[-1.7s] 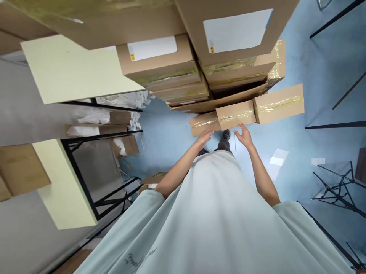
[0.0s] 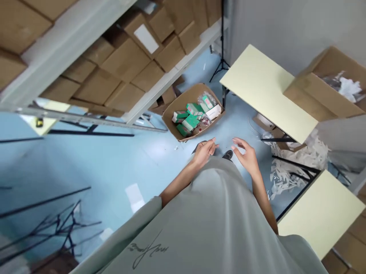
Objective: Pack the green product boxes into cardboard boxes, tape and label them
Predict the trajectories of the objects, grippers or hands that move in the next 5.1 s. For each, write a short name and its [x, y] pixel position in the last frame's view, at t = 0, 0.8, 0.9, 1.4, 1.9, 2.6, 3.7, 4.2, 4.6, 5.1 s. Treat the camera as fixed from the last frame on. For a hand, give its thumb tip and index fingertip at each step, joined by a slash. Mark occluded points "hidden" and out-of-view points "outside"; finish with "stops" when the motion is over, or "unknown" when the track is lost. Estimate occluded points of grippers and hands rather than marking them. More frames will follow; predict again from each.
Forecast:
left hand: [217, 137]/[207, 152] [147, 92]/[155, 118] [135, 97]/[147, 121] [62, 201]/[99, 202] outside outside outside outside outside outside
right hand: [231, 147]/[231, 139] [174, 111]/[174, 112] [164, 111]/[166, 113] [96, 186]/[109, 181] outside outside outside outside outside outside

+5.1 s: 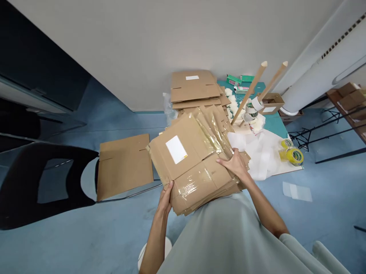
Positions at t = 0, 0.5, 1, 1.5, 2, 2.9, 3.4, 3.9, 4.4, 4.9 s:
stack of flattened cardboard boxes: [193, 160] [184, 162] [163, 142] [195, 115] [230, 114] outside hidden hidden hidden hidden
left hand: [174, 178]/[176, 181] [172, 180]/[173, 181] [152, 184]/[151, 185] [174, 164]/[162, 162] [184, 171]/[173, 164] outside unknown
right hand: [217, 160]/[230, 149] [213, 162]/[225, 151] [208, 167]/[223, 144] [251, 157]/[265, 136] [293, 221]/[312, 203] unknown

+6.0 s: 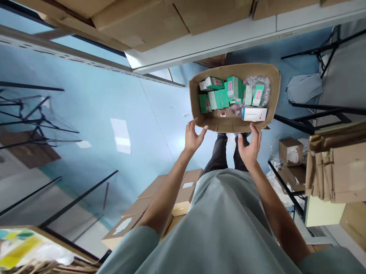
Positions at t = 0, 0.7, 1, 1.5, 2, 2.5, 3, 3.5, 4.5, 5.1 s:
green product box: [214, 82] [213, 83] [213, 83] [210, 95] [258, 153] outside outside outside outside outside
right hand: [240, 135]/[248, 124] [218, 108]/[218, 109] [221, 111]/[220, 112] [224, 107]/[225, 108] [295, 138]/[280, 125] outside outside outside outside outside

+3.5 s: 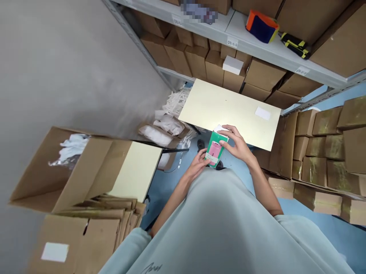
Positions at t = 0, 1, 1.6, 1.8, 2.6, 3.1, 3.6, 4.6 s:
green product box: [216, 148] [202, 74] [213, 74] [216, 75] [220, 91] [202, 84] [191, 81] [190, 87]
left hand: [212, 160]/[209, 150] [196, 94]/[200, 94] [201, 92]/[205, 98] [203, 93]/[206, 97] [204, 109]/[207, 111] [198, 86]/[206, 94] [190, 85]/[193, 89] [181, 87]/[183, 83]
right hand: [220, 141]/[216, 133] [209, 63]/[215, 67] [225, 62]/[225, 66] [224, 64]/[226, 67] [228, 76]/[228, 80] [199, 91]/[198, 86] [190, 92]/[188, 83] [208, 92]/[207, 95]

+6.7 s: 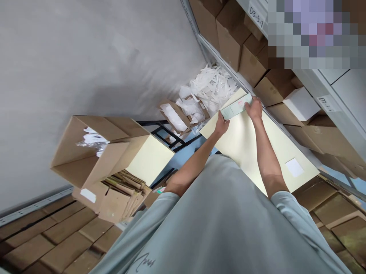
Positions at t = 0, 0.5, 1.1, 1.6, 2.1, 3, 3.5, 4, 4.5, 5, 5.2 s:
cardboard box with white label: hidden hidden [71, 216] [73, 224] outside [247, 202] [277, 187] [264, 192] [276, 195] [283, 186] [276, 181]
left hand: [232, 118]/[224, 106] [182, 144]/[184, 144] [119, 204]/[119, 205] [118, 212]/[118, 214] [77, 229]/[77, 234] [201, 170]/[200, 157] [243, 149]/[245, 142] [241, 158]/[240, 148] [245, 157]/[252, 154] [242, 163]/[260, 143] [245, 174]/[260, 153]
right hand: [244, 101]/[248, 99] [212, 119]/[217, 105] [128, 202]/[128, 195] [113, 207]/[115, 207] [70, 242]/[85, 230] [292, 218]/[314, 212] [284, 192]/[288, 187] [290, 205]/[279, 191] [294, 200]/[289, 192] [293, 190]/[300, 179] [285, 182]/[292, 172]

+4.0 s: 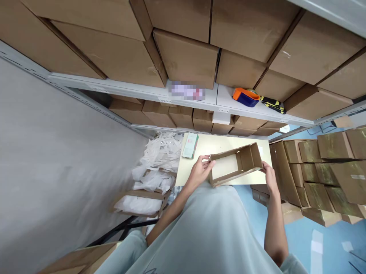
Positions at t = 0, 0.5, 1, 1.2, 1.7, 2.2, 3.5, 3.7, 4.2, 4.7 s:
cardboard box with white label: [236, 164] [238, 157] [242, 152] [239, 154] [238, 153] [237, 152] [234, 150] [234, 157] [233, 151] [231, 156]
left hand: [215, 163]/[209, 158] [215, 159]/[216, 154] [218, 165]/[215, 145] [226, 171]/[222, 151] [229, 167]/[227, 156] [225, 156]/[225, 155] [216, 143]/[208, 136] [215, 153]/[208, 144] [219, 142]/[211, 138] [217, 150]/[208, 143]
right hand: [263, 162]/[256, 163] [260, 157]/[257, 157] [256, 153]/[255, 146] [249, 154]/[248, 146] [247, 164]/[244, 158] [245, 151]/[248, 140] [247, 148]/[246, 140] [247, 156]/[248, 148] [245, 144]/[246, 139] [242, 150]/[245, 144]

